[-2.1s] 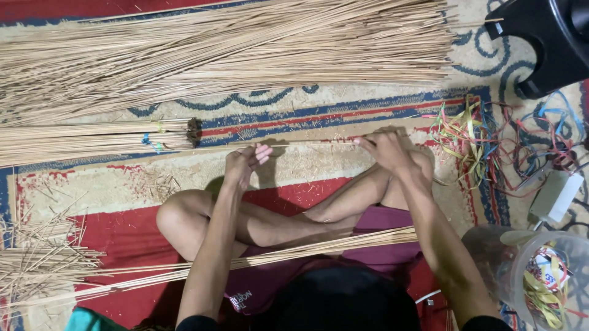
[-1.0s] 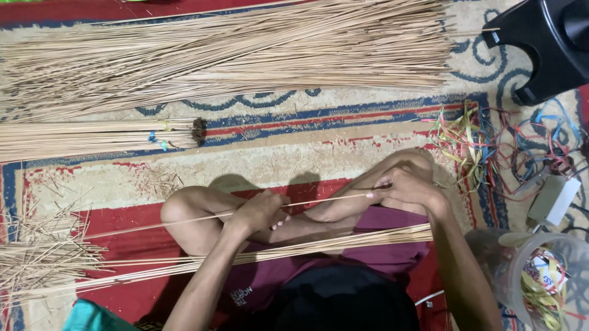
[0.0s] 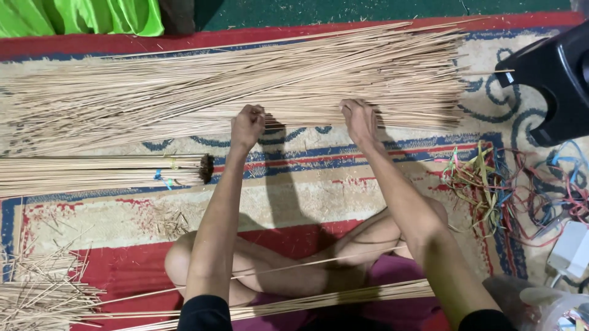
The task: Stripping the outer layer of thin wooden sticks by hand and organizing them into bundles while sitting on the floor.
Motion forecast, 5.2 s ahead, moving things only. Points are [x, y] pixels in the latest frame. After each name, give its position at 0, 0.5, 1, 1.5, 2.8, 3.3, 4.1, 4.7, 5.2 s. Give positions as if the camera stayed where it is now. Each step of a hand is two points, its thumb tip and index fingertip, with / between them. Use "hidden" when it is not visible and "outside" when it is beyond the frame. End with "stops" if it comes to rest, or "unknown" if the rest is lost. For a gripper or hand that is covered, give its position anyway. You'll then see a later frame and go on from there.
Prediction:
thin wooden stick: hidden [364, 129] [392, 178] [415, 202] [493, 238] [513, 220] [496, 238] [490, 236] [492, 242]
left hand: [262, 117]/[264, 112] [257, 125]/[264, 124] [308, 169]/[317, 168] [298, 198]/[314, 198] [325, 239]/[335, 234] [340, 281]/[360, 259] [343, 247]/[349, 245] [349, 243]/[351, 240] [342, 247]/[348, 246]
right hand: [341, 109]/[338, 107] [386, 132]/[420, 119] [429, 167]/[471, 198] [414, 193]/[405, 193] [408, 231]/[396, 231] [413, 216]/[403, 221] [410, 236]/[398, 235] [399, 234]/[389, 232] [367, 239]/[362, 238]

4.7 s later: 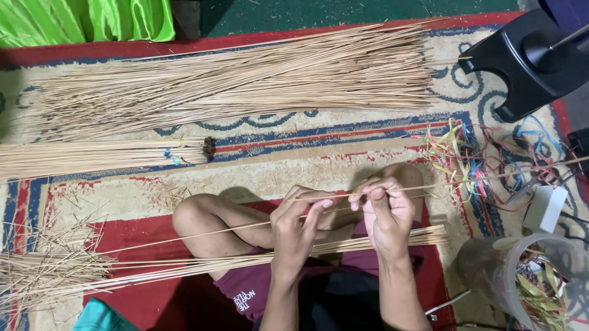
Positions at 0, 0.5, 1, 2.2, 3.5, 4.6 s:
thin wooden stick: [451, 183] [451, 186] [450, 204] [434, 191] [413, 197] [419, 185]
left hand: [329, 200]/[331, 199] [320, 199]/[326, 199] [307, 192]/[316, 196] [321, 194]/[325, 197] [309, 193]/[312, 195] [254, 198]/[259, 200]
right hand: [374, 191]/[367, 193] [346, 198]/[343, 200] [350, 199]/[336, 198] [369, 192]/[347, 195] [358, 202]/[347, 194] [396, 181]/[384, 184]

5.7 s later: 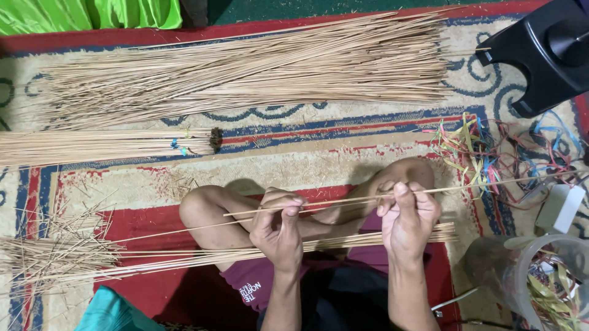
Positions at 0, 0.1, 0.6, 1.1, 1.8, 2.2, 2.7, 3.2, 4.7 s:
thin wooden stick: [423, 191] [425, 193] [410, 198] [404, 187] [392, 205] [377, 201] [376, 205] [377, 202] [350, 199]
left hand: [296, 203]/[300, 200] [293, 207]/[300, 203] [322, 201]/[331, 201] [317, 198]/[322, 199] [314, 200]/[320, 203] [315, 200]/[328, 202] [316, 203]/[326, 204] [313, 197]/[322, 203] [335, 195]/[338, 199]
right hand: [402, 184]/[395, 201] [399, 189]/[399, 205] [383, 203]/[372, 199] [386, 192]/[370, 199] [367, 210]/[357, 211] [367, 204]/[350, 202] [360, 208]/[346, 216] [355, 202]/[346, 203] [380, 197]/[367, 193]

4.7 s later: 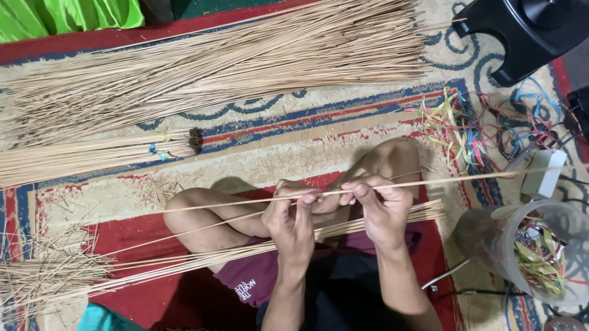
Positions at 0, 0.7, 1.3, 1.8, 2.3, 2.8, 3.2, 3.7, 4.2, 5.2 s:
thin wooden stick: [327, 193] [334, 196] [324, 198] [335, 200] [352, 203] [330, 198] [333, 197] [328, 196] [324, 192] [316, 185]
left hand: [310, 191]/[315, 194] [322, 198]/[328, 195] [317, 198]/[323, 195] [327, 202]/[333, 198] [331, 208]/[347, 207] [322, 196]/[329, 198] [325, 197]/[334, 195] [328, 195]/[327, 192] [329, 195]/[323, 190] [300, 182]/[309, 183]
right hand: [358, 187]/[345, 184] [349, 192]/[341, 191] [347, 196]/[339, 195] [349, 197]/[347, 197] [358, 197]/[356, 200] [342, 200]/[339, 195] [351, 183]/[339, 192] [344, 191]/[334, 193] [345, 188]/[339, 192] [361, 172]/[349, 176]

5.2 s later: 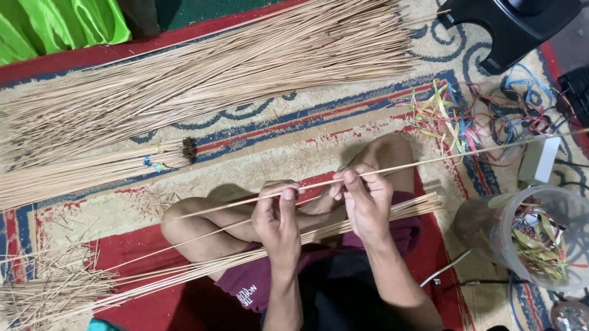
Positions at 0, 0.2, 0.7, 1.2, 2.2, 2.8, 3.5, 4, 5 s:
thin wooden stick: [304, 188] [301, 186] [306, 199] [297, 198] [295, 198] [289, 196] [303, 197] [299, 196] [304, 192]
left hand: [287, 187]/[297, 186] [283, 185]/[293, 186] [266, 195]/[280, 202] [278, 194]/[286, 197] [270, 197]/[279, 199] [260, 199]/[267, 201] [284, 199]/[282, 202] [280, 198]/[279, 200] [297, 193]/[298, 194]
right hand: [348, 172]/[336, 177] [348, 174]/[334, 178] [327, 198]/[318, 197] [337, 207]/[318, 192] [326, 192]/[318, 194] [317, 200]/[316, 181] [329, 189]/[316, 195] [317, 197]/[315, 196] [317, 190]/[312, 196]

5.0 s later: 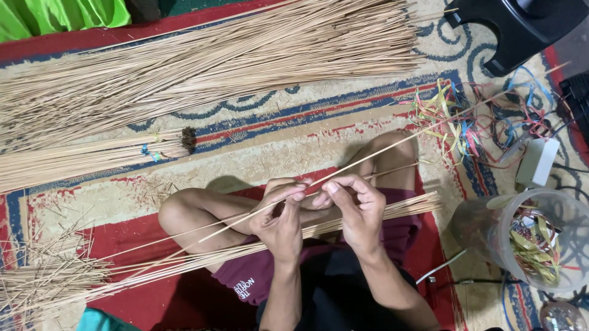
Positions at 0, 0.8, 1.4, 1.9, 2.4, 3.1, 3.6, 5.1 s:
thin wooden stick: [311, 186] [304, 187] [301, 173] [304, 188] [299, 185] [298, 186] [299, 184] [302, 190]
left hand: [305, 186]/[306, 188] [301, 187]/[299, 183] [229, 179]/[249, 187] [307, 186]/[304, 186] [306, 184]/[294, 182] [295, 184]/[281, 192] [300, 183]/[275, 188] [309, 185]/[295, 189]
right hand: [325, 184]/[319, 190] [343, 198]/[332, 156] [390, 160]/[375, 168] [337, 179]/[331, 180] [348, 174]/[342, 175] [325, 203]/[328, 169] [340, 176]/[335, 175] [331, 183]/[327, 182]

